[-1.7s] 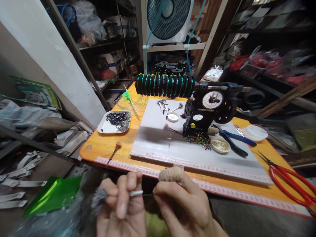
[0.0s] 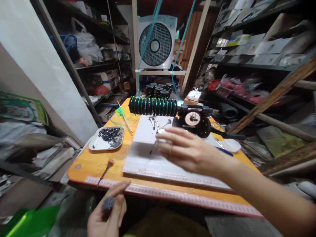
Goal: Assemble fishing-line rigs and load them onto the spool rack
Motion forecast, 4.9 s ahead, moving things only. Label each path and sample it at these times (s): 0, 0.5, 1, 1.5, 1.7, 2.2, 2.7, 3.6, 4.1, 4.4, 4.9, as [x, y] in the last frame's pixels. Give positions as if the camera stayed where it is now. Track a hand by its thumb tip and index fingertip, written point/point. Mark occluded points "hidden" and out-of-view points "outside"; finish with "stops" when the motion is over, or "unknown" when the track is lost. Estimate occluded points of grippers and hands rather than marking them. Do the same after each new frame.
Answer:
grey spiky-topped needle tool: [108, 205] [102, 168] [124, 184] [128, 173] [134, 169] [147, 168] [135, 169] [124, 177] [132, 176] [131, 169] [97, 163]
orange spiky-topped needle tool: [108, 167] [110, 165] [128, 178] [134, 166] [140, 161] [154, 157] [141, 160] [131, 167] [140, 168] [136, 162] [107, 156]
thin fishing line with small beads: [151, 151] [148, 170] [144, 195] [150, 181] [152, 176] [157, 166] [153, 166] [149, 167] [151, 167] [150, 167] hidden
left hand: [121, 191]/[120, 184] [109, 166]/[107, 170] [136, 179]/[136, 180] [146, 168]/[145, 176] [145, 165]/[145, 171] [158, 162]/[152, 167] [148, 162]/[147, 172] [138, 165]/[136, 175] [144, 166]/[144, 175] [144, 163]/[144, 171] [109, 161]/[105, 161]
right hand: [166, 154]/[161, 154] [150, 188]/[145, 189] [148, 188]/[146, 172] [157, 172]/[151, 170] [162, 163]/[155, 166] [161, 159]/[158, 161] [159, 164]/[155, 165] [160, 164]/[154, 167] [159, 164]/[152, 165] [159, 167]/[155, 168] [163, 159]/[160, 162]

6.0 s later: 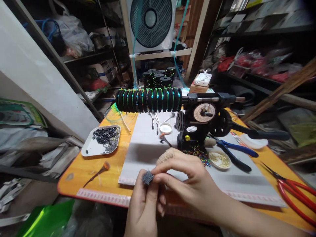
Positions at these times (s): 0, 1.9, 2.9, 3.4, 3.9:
grey spiky-topped needle tool: [148, 178] [135, 192] [104, 134] [101, 171] [117, 191]
left hand: [155, 177]/[157, 181] [143, 185]/[144, 190] [113, 136]/[112, 138] [134, 160]/[129, 164] [146, 184]/[138, 190]
right hand: [156, 175]/[152, 177] [156, 188]/[150, 190] [161, 176]/[156, 184] [161, 178]/[155, 184] [161, 189]/[155, 189]

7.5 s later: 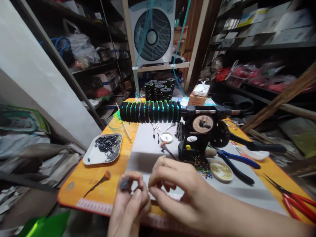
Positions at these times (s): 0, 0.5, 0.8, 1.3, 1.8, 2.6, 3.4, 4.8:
grey spiky-topped needle tool: [125, 185] [140, 189] [142, 189] [120, 193] [125, 192] [51, 233] [105, 205] [103, 221]
orange spiky-topped needle tool: [102, 180] [102, 180] [102, 180] [102, 180] [102, 180] [102, 180] [121, 190] [115, 207]
left hand: [143, 185]/[140, 179] [149, 187]/[156, 199] [147, 189]/[149, 188] [127, 193]/[132, 219] [133, 193]/[139, 220] [78, 222]/[79, 225] [123, 187]/[125, 190] [130, 198]/[131, 213]
right hand: [153, 191]/[151, 196] [148, 186]/[146, 191] [150, 188]/[149, 196] [148, 192]/[145, 197] [146, 213]/[147, 196] [157, 192]/[150, 204] [145, 198]/[143, 202] [149, 201]/[142, 206]

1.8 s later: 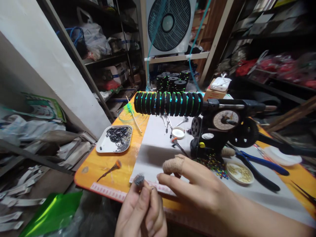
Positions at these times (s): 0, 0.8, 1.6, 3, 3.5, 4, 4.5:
grey spiky-topped needle tool: [139, 182] [74, 210] [119, 191] [119, 206] [134, 203] [89, 189] [104, 179]
orange spiky-topped needle tool: [113, 168] [113, 168] [134, 179] [131, 195] [144, 196] [99, 179] [115, 166]
left hand: [147, 184]/[154, 210] [98, 203]/[98, 207] [136, 176]/[137, 180] [145, 188]/[145, 202] [159, 194]/[153, 193] [107, 172]/[102, 178] [111, 175]/[113, 170]
right hand: [162, 205]/[161, 188] [173, 186]/[167, 197] [161, 191]/[160, 194] [164, 193]/[158, 197] [166, 194]/[160, 198] [172, 186]/[170, 194] [164, 183]/[161, 192]

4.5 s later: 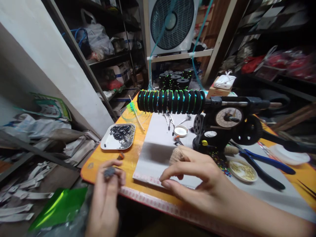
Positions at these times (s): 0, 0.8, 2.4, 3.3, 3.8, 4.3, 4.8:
grey spiky-topped needle tool: [109, 173] [140, 180] hidden hidden [155, 181] [135, 193] [138, 194]
left hand: [115, 170]/[117, 165] [153, 180]/[152, 194] unknown
right hand: [166, 177]/[163, 185] [166, 179]/[161, 183] [177, 172]/[171, 177] [178, 183]/[170, 187] [166, 179]/[163, 185] [165, 187]/[162, 190] [167, 188]/[160, 195]

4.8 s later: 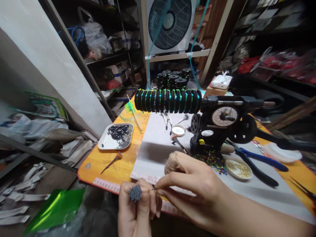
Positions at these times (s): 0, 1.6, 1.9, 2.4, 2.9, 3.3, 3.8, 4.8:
grey spiky-topped needle tool: [135, 194] hidden hidden hidden [103, 163] [122, 188] [125, 189] [125, 193]
small black cylindrical rig fitting: hidden hidden hidden hidden hidden [144, 191] [147, 192] [153, 197]
right hand: [163, 187]/[157, 193] [168, 183]/[157, 179] [168, 177]/[158, 183] [168, 173]/[160, 182] [167, 175]/[163, 186] [169, 191]/[169, 204] [171, 194]/[175, 209] [172, 199]/[177, 215]

